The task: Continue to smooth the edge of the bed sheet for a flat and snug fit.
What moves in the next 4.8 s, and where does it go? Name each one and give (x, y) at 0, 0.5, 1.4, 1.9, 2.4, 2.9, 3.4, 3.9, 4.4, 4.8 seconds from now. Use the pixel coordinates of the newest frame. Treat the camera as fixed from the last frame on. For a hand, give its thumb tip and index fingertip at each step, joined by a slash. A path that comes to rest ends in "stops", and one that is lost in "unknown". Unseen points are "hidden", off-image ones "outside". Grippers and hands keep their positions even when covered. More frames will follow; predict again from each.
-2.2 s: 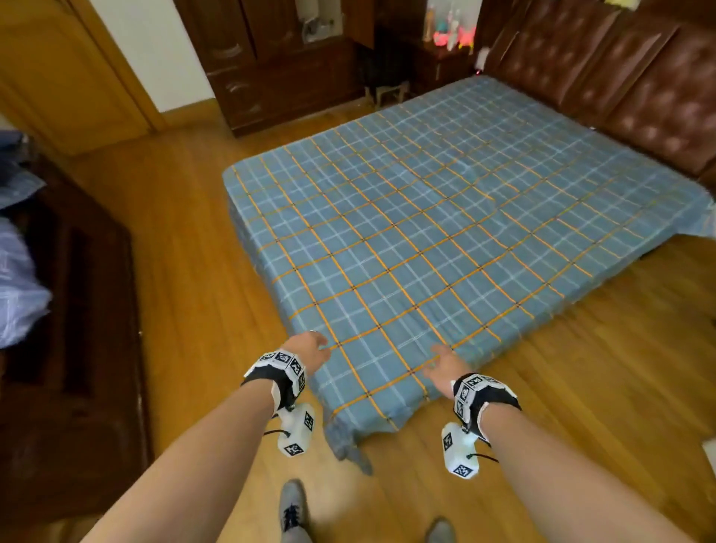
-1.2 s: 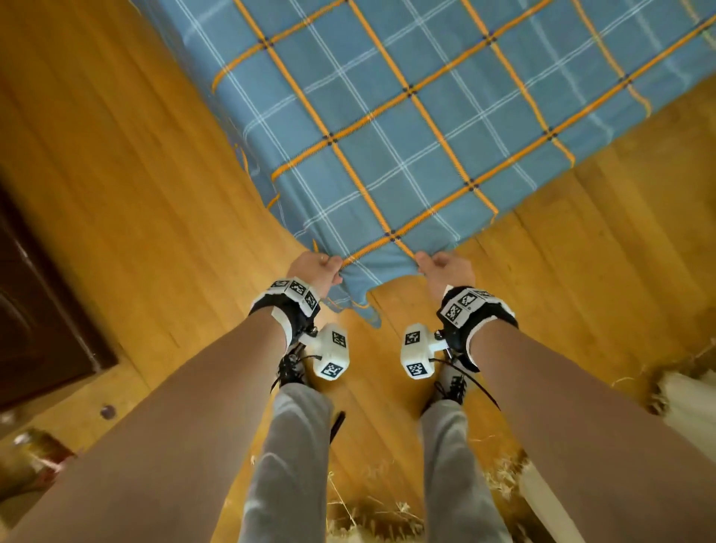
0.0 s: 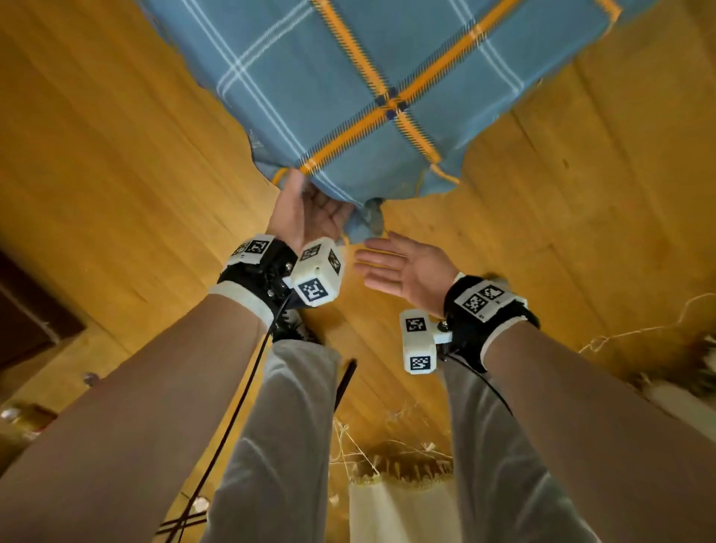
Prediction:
blue plaid bed sheet: (375, 73) (385, 93) (365, 93) (382, 88) outside stops
left hand: (322, 166)/(339, 169) (301, 146)/(335, 169) (293, 137)/(327, 162) (295, 127)/(328, 147) (294, 207)/(305, 226) unknown
right hand: (387, 237)/(367, 247) (433, 152)/(413, 154) (421, 167)/(413, 164) (415, 160)/(399, 169) (461, 224)/(432, 225) unknown

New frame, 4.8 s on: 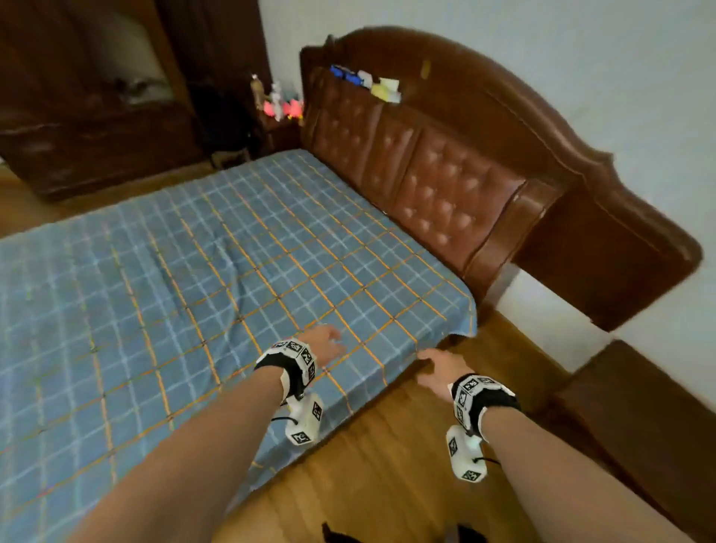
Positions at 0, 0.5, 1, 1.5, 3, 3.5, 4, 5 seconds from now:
blue plaid bed sheet: (201, 297) (201, 297) (201, 297) (279, 329) (308, 322) (319, 326) (325, 316) (346, 299)
left hand: (345, 350)/(338, 338) (331, 339)/(313, 339) (357, 313)/(341, 311) (353, 362)/(336, 360) (403, 333)/(389, 332) (404, 317)/(399, 318) (434, 311)/(419, 306) (448, 313)/(447, 288)
right hand: (417, 380)/(417, 357) (389, 310)/(377, 296) (388, 302)/(376, 292) (370, 337)/(365, 331) (421, 321)/(412, 310) (428, 304)/(427, 303) (442, 297)/(442, 287) (469, 293)/(471, 293)

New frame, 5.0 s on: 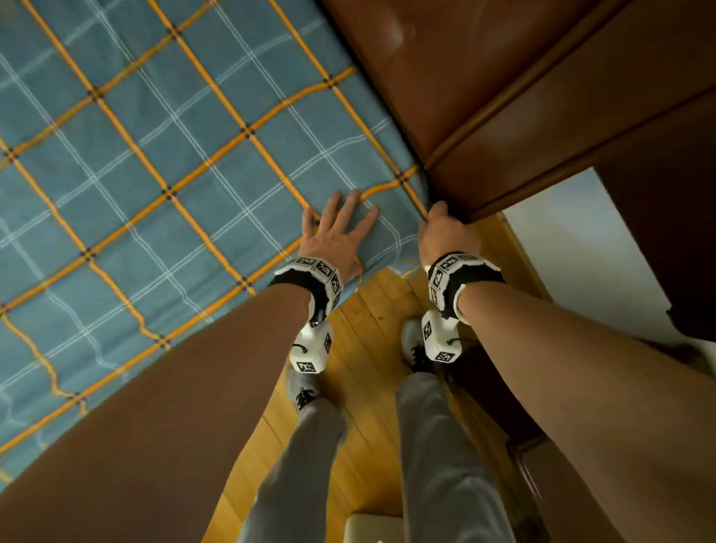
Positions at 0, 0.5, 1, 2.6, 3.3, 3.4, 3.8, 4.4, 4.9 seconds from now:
blue plaid bed sheet: (185, 168) (211, 201) (244, 235) (313, 273) (301, 280) (302, 278) stops
left hand: (363, 271)/(374, 206) (383, 264)/(374, 221) (379, 308)/(389, 301) (344, 306)/(339, 302) (332, 308)/(338, 302) (337, 306)/(338, 303) (344, 297)/(343, 300) (338, 293)/(337, 289) (344, 303)/(341, 298)
right hand: (427, 223)/(435, 217) (438, 245)/(440, 243) (410, 254)/(412, 248) (405, 260)/(395, 256) (399, 253)/(392, 251) (399, 257)/(388, 257) (399, 253)/(389, 249) (406, 256)/(395, 249) (406, 243)/(389, 250)

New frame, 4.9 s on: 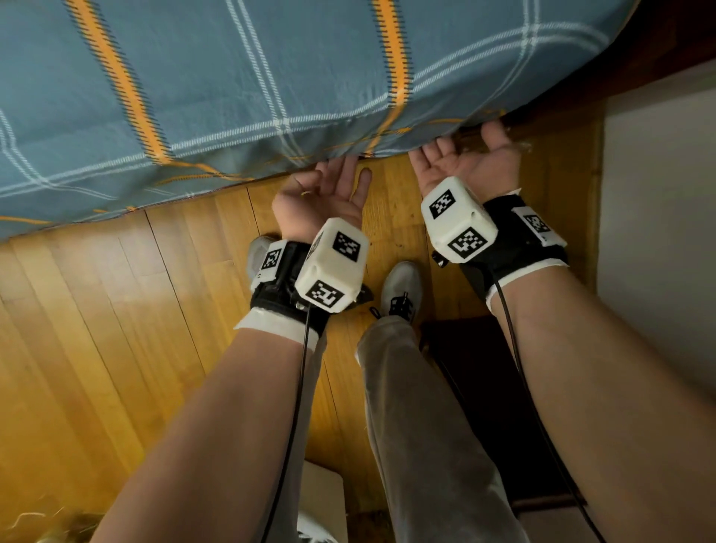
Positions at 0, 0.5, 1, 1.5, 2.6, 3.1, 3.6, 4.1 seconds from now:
blue plaid bed sheet: (268, 87) (261, 79) outside outside outside outside outside outside
left hand: (328, 179)/(328, 167) (327, 188)/(337, 164) (256, 169)/(301, 183) unknown
right hand: (480, 114)/(441, 119) (457, 128)/(438, 131) (507, 152)/(480, 174) unknown

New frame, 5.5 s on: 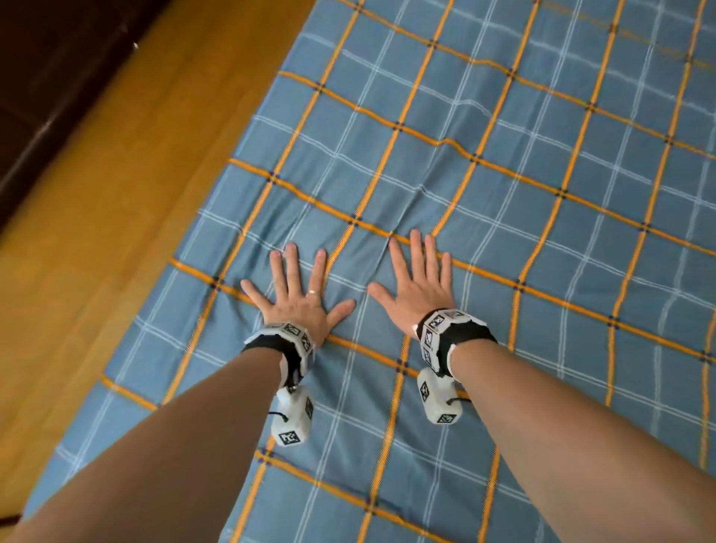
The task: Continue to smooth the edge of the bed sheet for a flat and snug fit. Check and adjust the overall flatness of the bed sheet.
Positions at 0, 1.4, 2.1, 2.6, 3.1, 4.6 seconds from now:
blue plaid bed sheet: (481, 241) (477, 310) (458, 250) (420, 282) (395, 304) (343, 346)
left hand: (353, 296)/(318, 250) (264, 193)/(301, 194) (253, 152)/(260, 141) (198, 171)/(212, 179) (113, 384)/(144, 390) (40, 465)/(51, 455)
right hand: (373, 283)/(396, 240) (293, 261)/(334, 279) (249, 201)/(263, 231) (187, 240)/(196, 246) (78, 455)/(122, 476) outside

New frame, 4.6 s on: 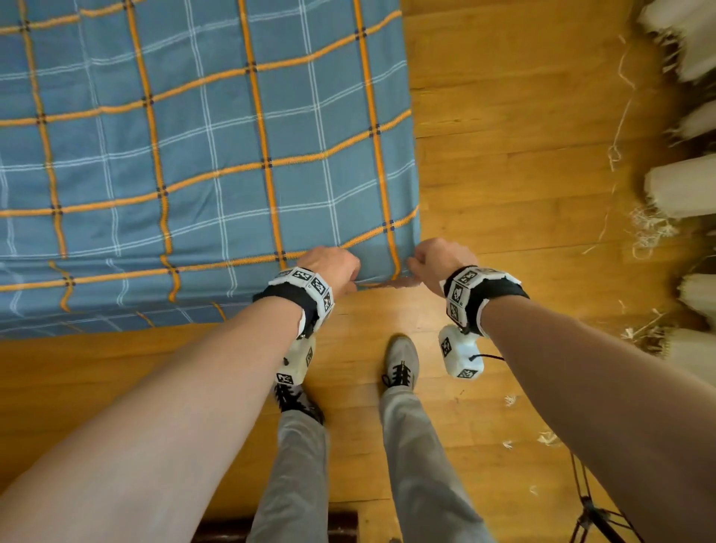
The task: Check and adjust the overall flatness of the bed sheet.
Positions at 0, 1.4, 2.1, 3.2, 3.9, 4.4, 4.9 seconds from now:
blue plaid bed sheet: (207, 151) outside outside outside outside outside outside
left hand: (351, 284)/(343, 282) outside outside outside outside outside outside
right hand: (414, 259)/(422, 272) (34, 318)/(34, 288) outside outside outside outside outside

